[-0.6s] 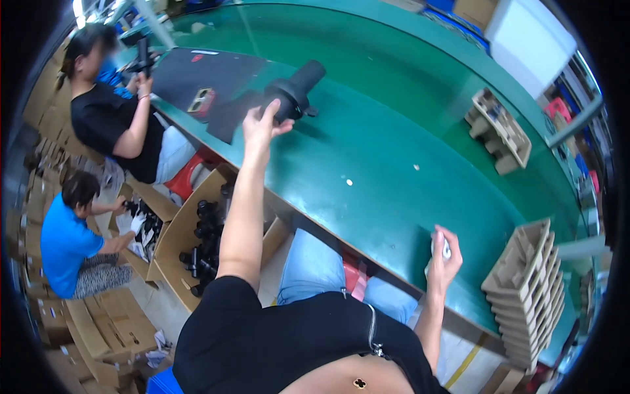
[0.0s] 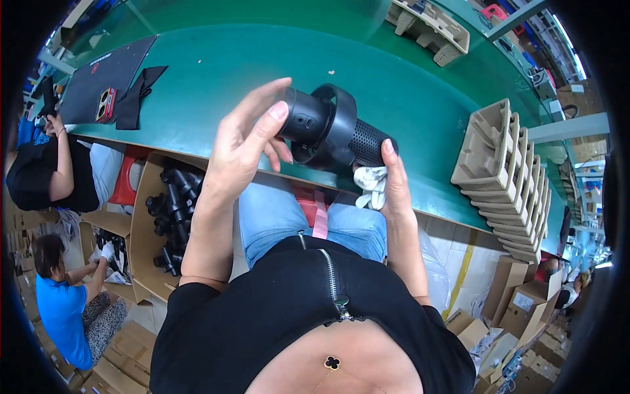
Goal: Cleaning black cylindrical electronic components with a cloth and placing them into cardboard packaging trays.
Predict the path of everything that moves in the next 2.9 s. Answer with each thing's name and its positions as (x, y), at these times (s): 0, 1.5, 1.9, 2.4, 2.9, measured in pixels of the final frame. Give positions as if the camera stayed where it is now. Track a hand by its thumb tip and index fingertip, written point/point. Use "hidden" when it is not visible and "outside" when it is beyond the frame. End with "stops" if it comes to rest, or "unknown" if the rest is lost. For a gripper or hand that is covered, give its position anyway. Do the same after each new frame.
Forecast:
black cylindrical microphone: (337, 130) (315, 143) (321, 135) (315, 139) (315, 127)
white cloth: (370, 185) (363, 214) (364, 212) (360, 216) (360, 189)
left hand: (279, 100)/(290, 90) (269, 83)/(273, 117) (285, 107)/(282, 98) (253, 105)/(273, 90) (234, 97)/(270, 83)
right hand: (388, 139)/(369, 137) (378, 159)/(344, 176) (382, 160)/(351, 170) (372, 172)/(351, 170) (353, 165)/(377, 121)

